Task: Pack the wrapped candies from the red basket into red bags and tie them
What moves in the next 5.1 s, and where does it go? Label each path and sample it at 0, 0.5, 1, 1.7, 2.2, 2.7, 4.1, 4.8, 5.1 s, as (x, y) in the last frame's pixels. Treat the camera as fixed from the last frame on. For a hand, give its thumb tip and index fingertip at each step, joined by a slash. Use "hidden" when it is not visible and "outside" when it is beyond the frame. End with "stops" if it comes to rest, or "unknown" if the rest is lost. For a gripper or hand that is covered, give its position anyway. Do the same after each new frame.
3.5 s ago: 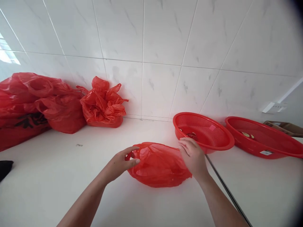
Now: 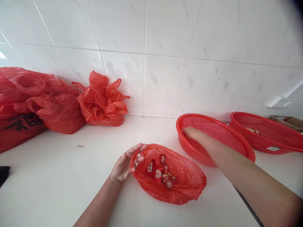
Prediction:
red plastic bag: (168, 175) (163, 177) (167, 171) (151, 169) (162, 170) (164, 155) (160, 158) (157, 161) (163, 176)
handful of wrapped candies: (162, 173) (162, 173) (160, 171) (151, 173) (144, 175) hidden hidden hidden hidden
left hand: (126, 153)/(141, 145) (127, 154)/(142, 145) (133, 148)/(136, 135) (116, 130)/(112, 111) unknown

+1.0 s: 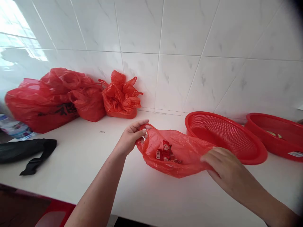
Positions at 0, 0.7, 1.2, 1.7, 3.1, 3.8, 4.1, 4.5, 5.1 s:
red plastic bag: (173, 153) (160, 146) (168, 154) (171, 143) (168, 145) (165, 144) (169, 156) (172, 160) (170, 160)
handful of wrapped candies: (167, 154) (159, 154) (154, 154) hidden hidden hidden hidden hidden hidden
left hand: (147, 131)/(149, 122) (137, 112)/(134, 99) unknown
right hand: (210, 165)/(205, 169) (212, 146)/(204, 140) (196, 169)/(208, 138) (183, 142)/(182, 137) (183, 152)/(185, 138) (171, 149)/(175, 127) (205, 129)/(193, 135) (175, 135)/(169, 130) (187, 136)/(169, 139)

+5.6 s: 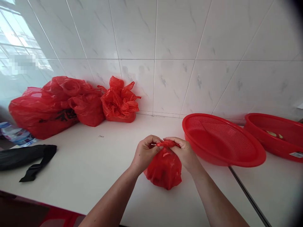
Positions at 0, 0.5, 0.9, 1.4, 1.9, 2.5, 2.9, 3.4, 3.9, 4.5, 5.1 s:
left hand: (162, 145)/(161, 147) (137, 175)/(134, 173) (148, 187)/(151, 149) (152, 158)/(161, 155) (152, 149)/(150, 156) (164, 149)/(164, 148) (159, 154)/(160, 156) (160, 150)/(165, 151) (158, 155)/(162, 156) (159, 157)/(163, 160) (160, 165)/(157, 168)
right hand: (170, 144)/(165, 139) (179, 148)/(175, 147) (182, 153)/(180, 148) (171, 147)/(168, 148) (174, 145)/(164, 148) (161, 151)/(161, 157) (163, 148)/(166, 155) (170, 147)/(163, 148) (164, 154)/(164, 151) (166, 152)/(163, 155) (165, 153)/(162, 147)

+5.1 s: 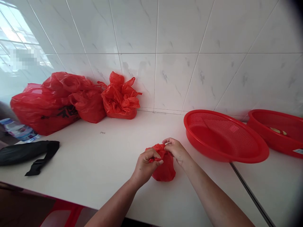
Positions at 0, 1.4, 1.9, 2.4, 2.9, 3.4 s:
red plastic bag: (163, 165) hidden (92, 137) (92, 137) (92, 137) hidden
red plastic basket: (225, 136) (225, 136) (225, 136) (225, 136) (223, 133) (275, 161)
right hand: (166, 149)/(163, 143) (181, 148)/(180, 150) (221, 169)/(218, 170) (245, 166)/(262, 160) (236, 160)/(240, 157) (294, 206)/outside

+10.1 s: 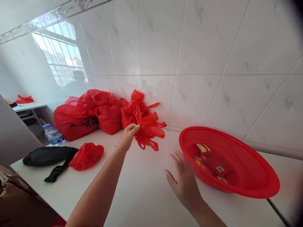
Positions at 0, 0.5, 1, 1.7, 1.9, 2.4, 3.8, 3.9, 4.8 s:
red plastic bag: (151, 131) (153, 168) (177, 176) outside outside (188, 200) (187, 218) (189, 216) (195, 214)
red plastic bag: hidden (141, 175) (136, 173) (131, 173) (118, 170) stops
red plastic bag: hidden (142, 145) (134, 132) (123, 146) stops
small crumpled red plastic bag: hidden hidden hidden (171, 167) (154, 148) (149, 148) stops
left hand: (140, 125)/(139, 130) (140, 160)/(147, 155) (124, 141)/(126, 129) (168, 183)/(169, 170) (151, 164)/(152, 156) outside/(194, 211) (179, 210)/(188, 210) (170, 205)/(184, 195) (169, 182)/(181, 185)
right hand: (170, 169)/(170, 154) (164, 165)/(161, 166) (205, 198)/(200, 199) outside (245, 218)/(238, 210) (234, 203)/(226, 190) unknown

